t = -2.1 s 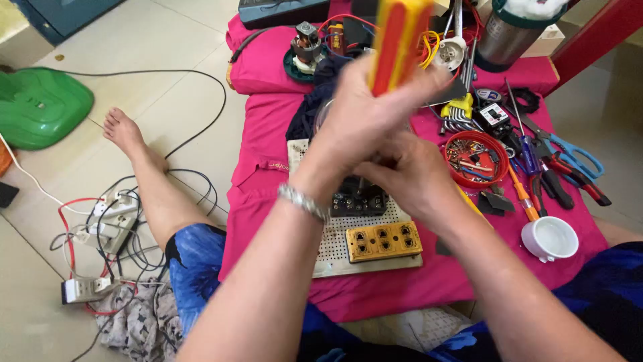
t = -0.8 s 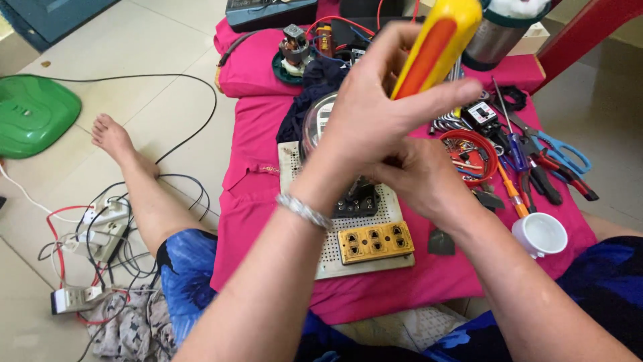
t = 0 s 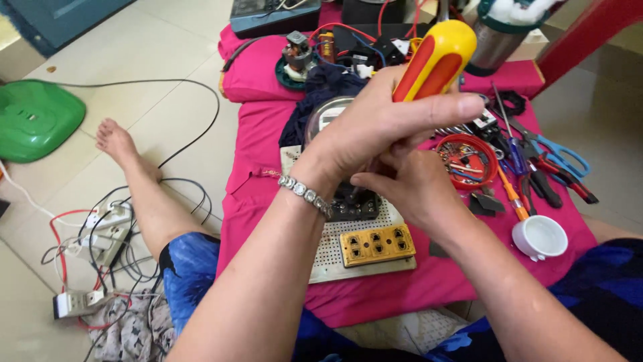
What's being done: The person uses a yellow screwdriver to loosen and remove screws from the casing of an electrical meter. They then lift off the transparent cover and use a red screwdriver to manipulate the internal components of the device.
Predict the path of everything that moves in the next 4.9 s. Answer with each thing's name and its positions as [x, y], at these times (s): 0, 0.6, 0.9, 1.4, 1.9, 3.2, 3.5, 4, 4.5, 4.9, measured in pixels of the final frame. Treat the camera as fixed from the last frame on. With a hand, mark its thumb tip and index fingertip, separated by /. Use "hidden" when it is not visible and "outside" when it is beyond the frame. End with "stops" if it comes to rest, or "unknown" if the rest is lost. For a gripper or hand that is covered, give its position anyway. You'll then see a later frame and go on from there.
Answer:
large yellow and red screwdriver: [427, 72] [447, 84] [441, 75] [428, 73] [424, 75] [406, 64] [419, 73] [466, 91] [456, 91] [384, 57]
left hand: [466, 107]/[445, 111] [485, 126]/[476, 93] [495, 96]/[473, 70] [471, 107]/[459, 104] [469, 101]/[458, 72] [446, 77]/[396, 39] [451, 113]/[451, 105] [491, 137]/[490, 123] [473, 139]/[462, 130] [404, 62]/[356, 43]
right hand: [363, 184]/[369, 177] [370, 184]/[367, 168] [367, 171]/[370, 144] [371, 183]/[374, 173] [367, 175]/[371, 166] [375, 167]/[372, 157] [361, 184]/[361, 170] [373, 173]/[373, 170] [366, 175]/[370, 169] [367, 177]/[374, 171]

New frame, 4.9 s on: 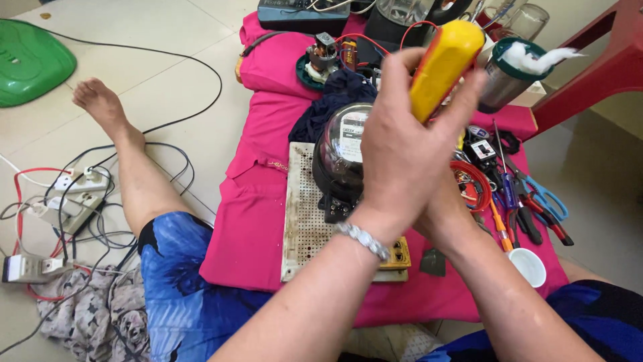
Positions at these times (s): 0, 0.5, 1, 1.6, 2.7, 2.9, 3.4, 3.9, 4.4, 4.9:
large yellow and red screwdriver: [436, 80] [440, 86] [420, 106] [482, 118] [436, 129] [426, 118] [423, 115] [422, 106] [439, 95] [423, 108]
black electric meter body: [350, 161] [350, 161] [350, 161] [366, 165] [374, 161] [374, 162] [373, 160] [372, 168] stops
transparent dome meter cover: [350, 141] [350, 141] [350, 141] [367, 145] [371, 141] [369, 142] [370, 142] [370, 131] [380, 124] [370, 137]
left hand: [479, 88]/[430, 63] [474, 103]/[433, 83] [331, 95]/[343, 85] [324, 172]/[314, 158] [329, 150]/[320, 136] [335, 143]/[327, 125] [337, 139]/[328, 121] [334, 119]/[325, 102] [343, 116]/[331, 98] [339, 131]/[330, 111]
right hand: [385, 189]/[391, 184] [387, 187]/[390, 183] [380, 181]/[376, 174] [413, 171]/[411, 166] [433, 171]/[424, 171] [423, 152]/[410, 159] [414, 154]/[407, 161] [415, 148]/[408, 157] [430, 134]/[420, 144] [415, 147]/[411, 163]

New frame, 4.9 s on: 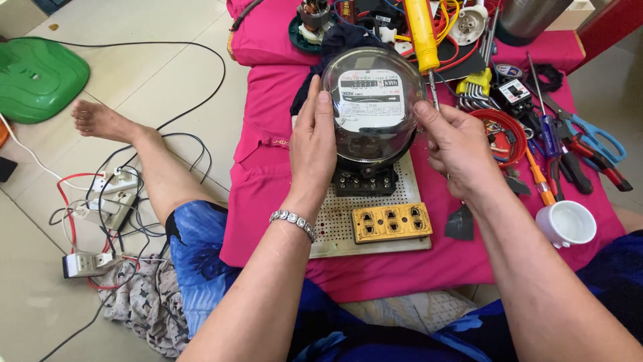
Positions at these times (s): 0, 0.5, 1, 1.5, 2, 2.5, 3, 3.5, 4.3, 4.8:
large yellow and red screwdriver: [426, 52] [423, 63] [423, 72] [424, 76] [452, 86] [427, 85] [433, 98] [422, 101] [418, 129] [419, 132]
transparent dome meter cover: [370, 99] [369, 105] [372, 107] [368, 106] [372, 109] [368, 113] [363, 113] [362, 107] [364, 110] [370, 108]
left hand: [326, 98]/[318, 76] [326, 109]/[317, 89] [307, 118]/[317, 110] [343, 111]/[316, 104] [325, 91]/[310, 84] [313, 112]/[315, 111] [294, 120]/[286, 112] [311, 98]/[312, 98] [323, 99]/[316, 93] [318, 94]/[309, 83]
right hand: [420, 102]/[419, 121] [416, 108]/[414, 122] [438, 104]/[425, 156] [428, 103]/[422, 158] [445, 121]/[423, 134] [448, 106]/[411, 143] [467, 117]/[419, 146] [451, 119]/[410, 153] [440, 129]/[396, 173] [437, 131]/[403, 171]

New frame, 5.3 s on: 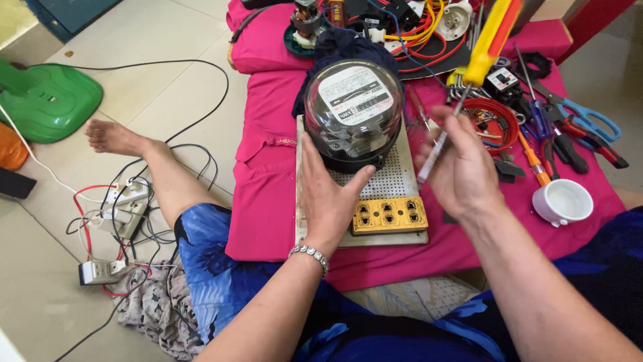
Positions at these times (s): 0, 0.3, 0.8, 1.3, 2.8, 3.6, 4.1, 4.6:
large yellow and red screwdriver: [480, 64] [508, 51] [453, 38] [418, 36] [408, 7] [416, 9] [418, 11] [418, 19]
black electric meter body: [352, 118] [349, 117] [349, 119] [339, 118] stops
transparent dome meter cover: [353, 105] [351, 104] [351, 106] [337, 102] stops
left hand: [372, 167]/[302, 130] [372, 164]/[297, 130] [370, 165]/[300, 130] [358, 120]/[342, 81] outside [465, 12]/[442, 22] [454, 25]/[433, 18] [458, 28]/[413, 7]
right hand: [450, 114]/[437, 109] [440, 105]/[435, 105] [406, 104]/[401, 101] [385, 114]/[390, 113] [397, 130]/[405, 130] [395, 129]/[393, 126] [398, 130]/[398, 125] [403, 134]/[409, 133]

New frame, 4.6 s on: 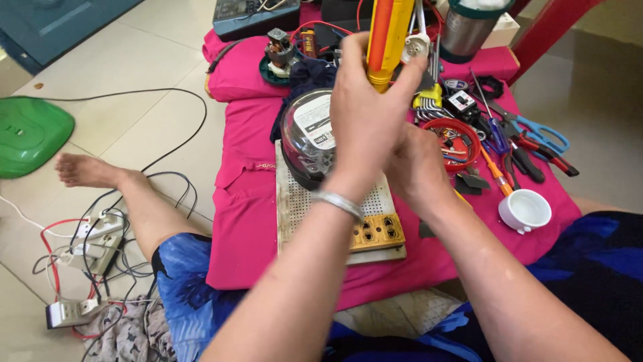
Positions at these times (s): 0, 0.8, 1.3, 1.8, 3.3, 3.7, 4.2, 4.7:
large yellow and red screwdriver: [386, 52] [400, 50] [397, 56] [355, 41] [384, 44] [366, 43] [347, 46] [347, 46]
left hand: [420, 61]/[381, 43] [441, 73]/[418, 92] [431, 86]/[412, 94] [387, 49]/[371, 66] [416, 55]/[399, 63] [400, 51]/[386, 68] [381, 50]/[371, 57] [380, 50]/[373, 60]
right hand: [379, 153]/[385, 152] [366, 157]/[364, 151] [363, 165]/[362, 157] [372, 159]/[371, 151] [372, 158]/[381, 159] [371, 156]/[374, 154] [370, 155]/[371, 156] [368, 155]/[371, 158]

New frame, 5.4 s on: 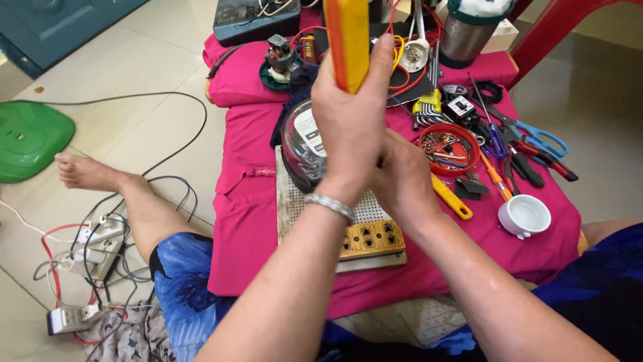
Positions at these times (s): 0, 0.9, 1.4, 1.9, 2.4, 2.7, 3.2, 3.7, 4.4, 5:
large yellow and red screwdriver: [350, 52] [357, 63] [364, 52] [359, 50] [365, 60] [399, 51] [432, 56] [424, 58] [384, 43] [388, 53]
left hand: [388, 44]/[378, 73] [388, 54]/[346, 45] [393, 46]/[357, 22] [391, 32]/[365, 33] [402, 55]/[364, 53] [430, 79]/[419, 81] [464, 86]/[438, 64] [452, 88]/[448, 70] [418, 41]/[394, 51] [426, 51]/[418, 42]
right hand: [359, 165]/[369, 161] [364, 166]/[371, 163] [367, 154]/[371, 150] [364, 152]/[375, 153] [368, 165]/[374, 162] [366, 167]/[361, 155] [376, 169]/[383, 167] [371, 168]/[377, 170] [370, 159]/[382, 162] [361, 164]/[365, 160]

